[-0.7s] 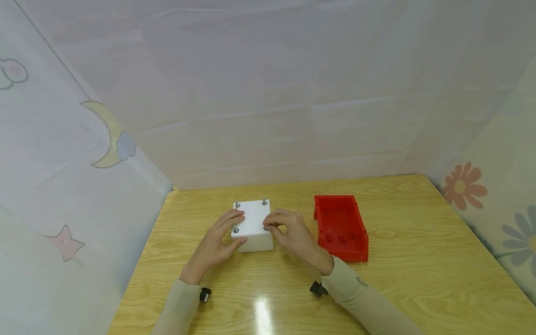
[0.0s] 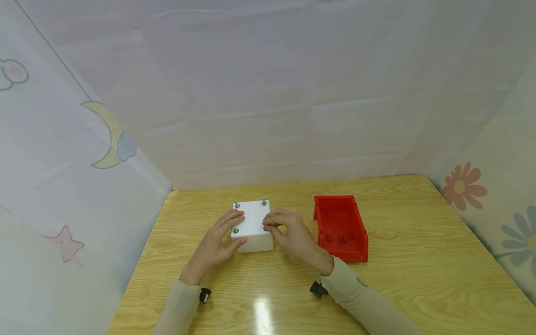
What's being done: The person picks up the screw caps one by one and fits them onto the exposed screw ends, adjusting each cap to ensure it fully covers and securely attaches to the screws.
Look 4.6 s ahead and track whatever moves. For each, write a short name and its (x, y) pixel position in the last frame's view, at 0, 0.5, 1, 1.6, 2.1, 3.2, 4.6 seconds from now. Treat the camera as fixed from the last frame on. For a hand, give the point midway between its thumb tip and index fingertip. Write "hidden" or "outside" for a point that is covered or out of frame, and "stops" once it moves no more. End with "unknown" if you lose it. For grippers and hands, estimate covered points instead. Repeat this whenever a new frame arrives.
right hand: (270, 229) (271, 227) (272, 226) (275, 222) (276, 221) (279, 220) (288, 214)

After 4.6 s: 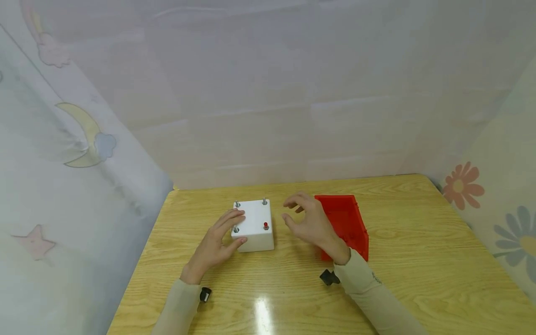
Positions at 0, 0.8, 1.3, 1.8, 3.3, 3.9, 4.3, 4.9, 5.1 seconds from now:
right hand: (288, 213) (294, 210) (298, 208) (302, 204) (316, 199) (320, 197) (323, 196) stops

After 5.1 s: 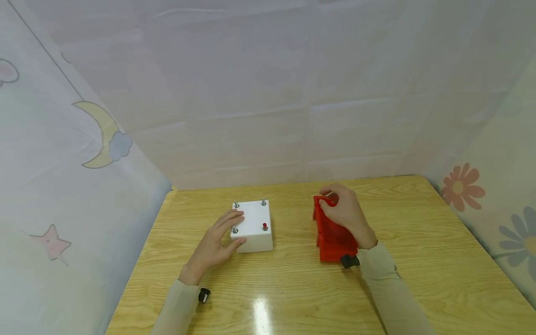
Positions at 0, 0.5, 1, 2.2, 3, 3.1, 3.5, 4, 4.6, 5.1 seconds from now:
right hand: (326, 198) (328, 202) (327, 205) (327, 217) (328, 220) (328, 220) (326, 222) (324, 221) (326, 220) (327, 215)

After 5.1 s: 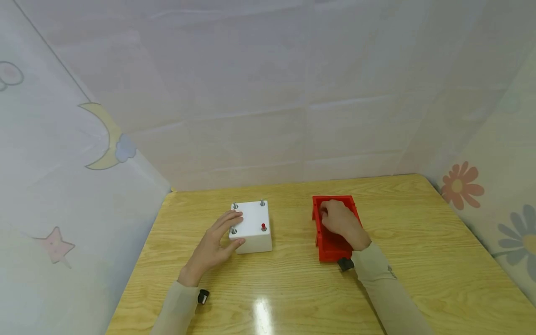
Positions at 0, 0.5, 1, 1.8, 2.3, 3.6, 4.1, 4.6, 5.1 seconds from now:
small red screw cap: hidden (323, 207) (323, 201) (321, 198) (320, 198) (312, 200) (308, 201) (306, 201) (304, 203)
right hand: (327, 215) (328, 209) (329, 203) (327, 200) (325, 200) (316, 202) (312, 205) (310, 205) (308, 206)

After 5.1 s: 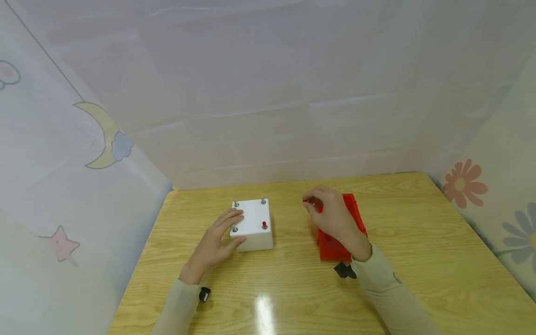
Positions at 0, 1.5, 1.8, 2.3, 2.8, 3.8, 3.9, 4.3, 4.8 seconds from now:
small red screw cap: (305, 201) (298, 203) (296, 204) (294, 205) (290, 205) (283, 206) (282, 206) (279, 207) (274, 208)
right hand: (308, 205) (302, 206) (300, 209) (297, 209) (294, 209) (287, 209) (286, 209) (283, 209) (278, 211)

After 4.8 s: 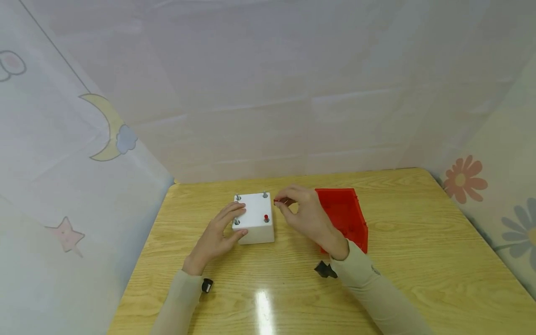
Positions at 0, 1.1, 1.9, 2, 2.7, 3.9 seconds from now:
small red screw cap: (276, 202) (270, 204) (266, 205) (265, 205) (262, 207) (254, 209)
right hand: (280, 205) (274, 207) (270, 208) (270, 208) (267, 210) (258, 212)

